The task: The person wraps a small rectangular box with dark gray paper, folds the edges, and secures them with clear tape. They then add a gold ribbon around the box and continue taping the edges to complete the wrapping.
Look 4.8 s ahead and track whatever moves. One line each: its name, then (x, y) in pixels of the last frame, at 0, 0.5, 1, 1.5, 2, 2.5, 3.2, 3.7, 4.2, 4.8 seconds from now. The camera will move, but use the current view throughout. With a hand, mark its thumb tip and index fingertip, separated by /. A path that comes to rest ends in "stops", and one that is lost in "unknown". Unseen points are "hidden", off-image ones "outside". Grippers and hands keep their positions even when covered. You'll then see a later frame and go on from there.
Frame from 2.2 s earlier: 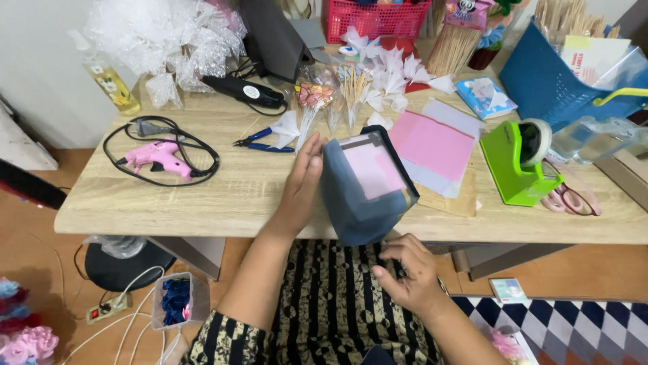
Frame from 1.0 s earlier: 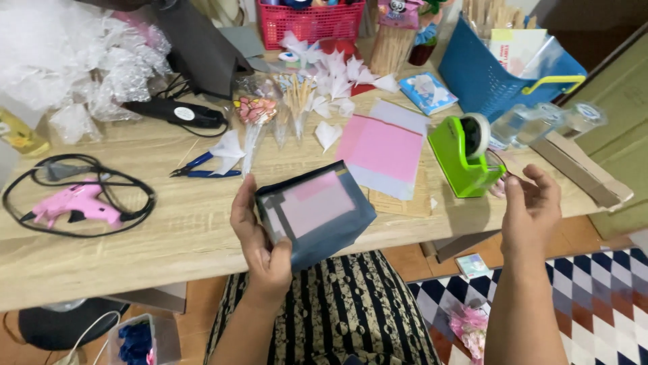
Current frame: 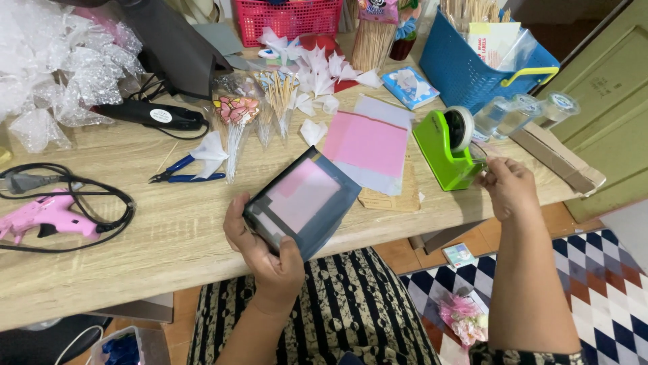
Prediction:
box wrapped in blue-gray paper: (302, 204) (302, 202) (305, 201) (298, 203) (306, 204) (317, 199) (322, 216) (319, 212) (319, 215) (321, 218)
strip of clear tape: (480, 160) (460, 167) (334, 194) (311, 192) hidden hidden hidden hidden hidden hidden
left hand: (281, 243)/(242, 199) (287, 245)/(243, 204) (293, 237)/(252, 198) (295, 237)/(252, 198) (294, 238)/(242, 203) (315, 272)/(294, 239) (295, 271)/(271, 265) (286, 251)/(273, 237) (280, 244)/(277, 244) (280, 242)/(265, 225)
right hand: (490, 157)/(493, 171) (465, 166)/(464, 172) (340, 217)/(339, 221) (312, 217)/(312, 206) (347, 215)/(367, 189) (350, 219)/(360, 181) (362, 249)/(356, 156) (361, 237)/(381, 217) (373, 228)/(376, 226) (375, 223)/(391, 198)

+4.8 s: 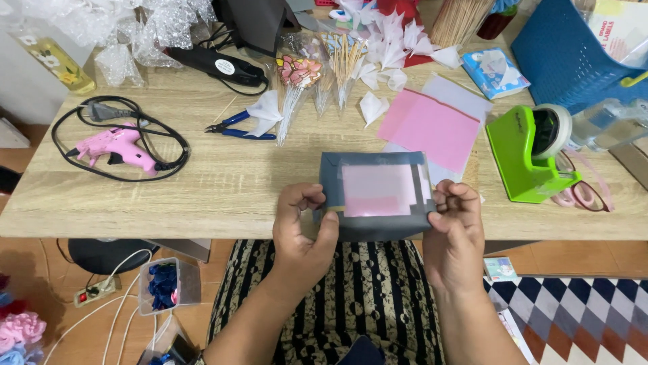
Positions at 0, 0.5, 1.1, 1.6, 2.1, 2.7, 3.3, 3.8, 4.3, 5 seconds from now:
box wrapped in blue-gray paper: (376, 195) (375, 187) (374, 186) (372, 187) (373, 187) (372, 186) (376, 181) (377, 181) (378, 177) (377, 190)
strip of clear tape: hidden hidden hidden hidden hidden (565, 174) (487, 190) (435, 190) (424, 195) hidden
left hand: (330, 211)/(318, 190) (387, 239)/(399, 224) (395, 211)/(412, 209) (404, 217)/(409, 214) (406, 220)/(414, 214) (404, 218)/(414, 210) (410, 207)/(417, 202) (406, 212)/(416, 204) (406, 210)/(419, 202) (339, 219)/(330, 202)
right hand: (433, 212)/(456, 190) (432, 211)/(450, 178) (437, 209)/(438, 172) (606, 169)/(607, 163) (559, 159)/(563, 171) (562, 183)/(574, 189) (497, 201)/(495, 197) (437, 200)/(438, 196) (428, 196)/(455, 156) (462, 196)/(467, 166)

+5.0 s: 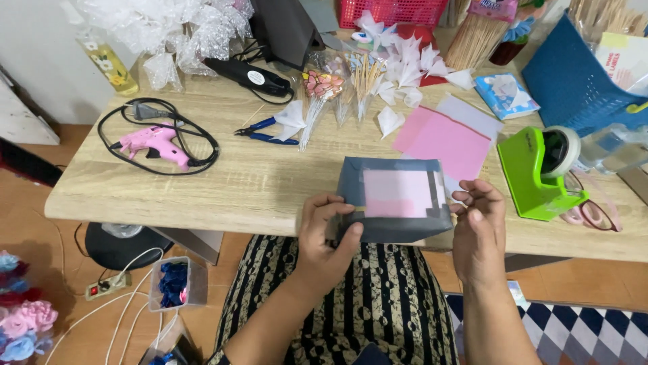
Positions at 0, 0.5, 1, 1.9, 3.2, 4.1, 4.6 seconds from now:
box wrapped in blue-gray paper: (394, 199) (395, 194) (373, 191) (367, 190) (369, 190) (370, 193) (363, 193)
strip of clear tape: hidden hidden hidden (568, 180) (407, 203) (393, 205) hidden
left hand: (357, 224)/(349, 208) (375, 242)/(337, 160) (387, 242)/(323, 183) (374, 241)/(312, 186) (386, 237)/(314, 184) (387, 248)/(314, 189) (295, 218)/(323, 200)
right hand: (474, 210)/(479, 183) (428, 218)/(464, 188) (522, 213)/(539, 208) (569, 188)/(570, 196) (399, 220)/(395, 219) (382, 204)/(423, 165) (464, 165)/(400, 161)

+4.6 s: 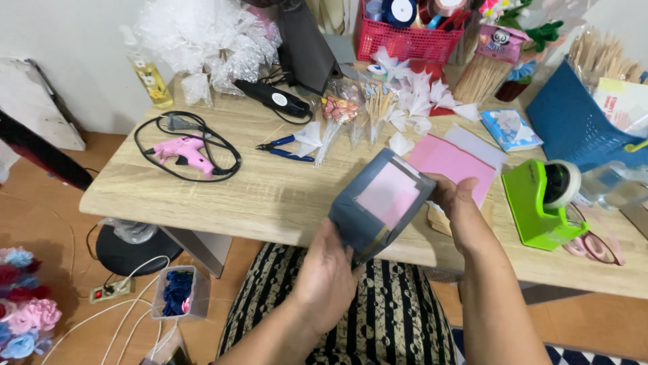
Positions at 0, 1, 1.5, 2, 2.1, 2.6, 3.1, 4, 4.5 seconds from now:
box wrapped in blue-gray paper: (381, 204) (386, 211) (388, 216) (387, 215) (386, 214) (383, 203) stops
strip of clear tape: hidden hidden hidden hidden hidden hidden hidden (580, 218) (563, 251)
left hand: (320, 221)/(343, 208) (358, 239)/(342, 210) (359, 230)/(351, 234) (360, 241)/(353, 233) (360, 240)/(358, 237) (368, 238)/(363, 235) stops
right hand: (475, 182)/(414, 179) (429, 240)/(437, 218) (429, 227)/(437, 213) (429, 223)/(434, 209) (429, 221)/(435, 207) (427, 200)/(428, 192) (629, 229)/(638, 227) (590, 223)/(584, 232) (568, 256)/(575, 261)

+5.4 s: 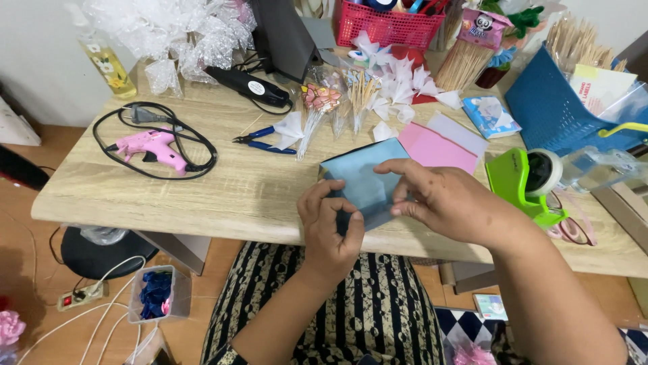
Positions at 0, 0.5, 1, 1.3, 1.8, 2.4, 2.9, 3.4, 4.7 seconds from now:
box wrapped in blue-gray paper: (366, 184) (366, 183) (373, 188) (367, 197) (359, 210) (349, 207) (279, 202) (261, 184) hidden
pink paper sheet: (437, 148) (437, 148) (437, 148) (437, 148) (437, 148) (446, 158) (432, 167) (467, 136) (431, 123)
folded white paper petal: (290, 129) (290, 129) (290, 129) (290, 129) (290, 129) (290, 129) (290, 129) (290, 129) (289, 91)
strip of clear tape: (384, 191) (388, 178) hidden hidden hidden hidden hidden hidden hidden
left hand: (356, 213)/(351, 210) (357, 216)/(353, 210) (325, 199)/(315, 171) (346, 214)/(332, 173) (356, 288)/(304, 184) (351, 269)/(296, 188) (315, 252)/(224, 219) (309, 226)/(213, 226) unknown
right hand: (393, 215)/(376, 172) (394, 200)/(389, 156) (419, 211)/(430, 215) (378, 260)/(398, 212) (422, 202)/(434, 170) (448, 181)/(448, 177) (463, 187)/(461, 179) (500, 165)/(499, 160) (296, 120)/(296, 109)

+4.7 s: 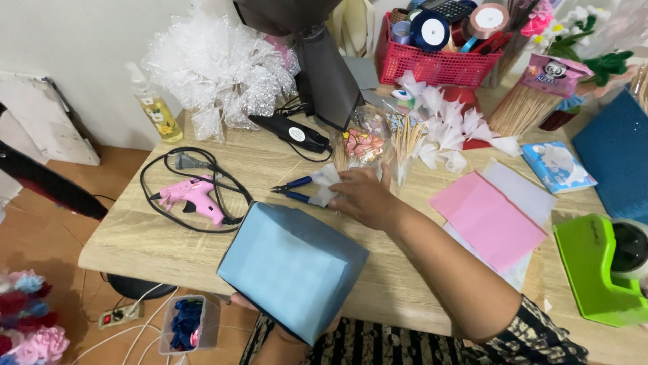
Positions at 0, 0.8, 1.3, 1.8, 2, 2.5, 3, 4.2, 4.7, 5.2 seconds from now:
box wrapped in blue-gray paper: hidden (284, 286) (292, 287) (294, 279) (298, 277) (316, 250) (312, 245) (312, 245) (312, 245) (311, 238)
pink paper sheet: (488, 219) (474, 262) (445, 305) (463, 291) stops
translucent lavender paper sheet: (504, 223) (504, 223) (504, 223) (499, 245) (497, 241) (495, 236) (490, 232) hidden (520, 288) (400, 266)
right hand: (331, 203)/(331, 187) (455, 295)/(463, 265) (439, 328)/(429, 314) (492, 304)/(501, 280) (499, 294)/(501, 280) (492, 306)/(501, 282) (499, 303)/(498, 284) unknown

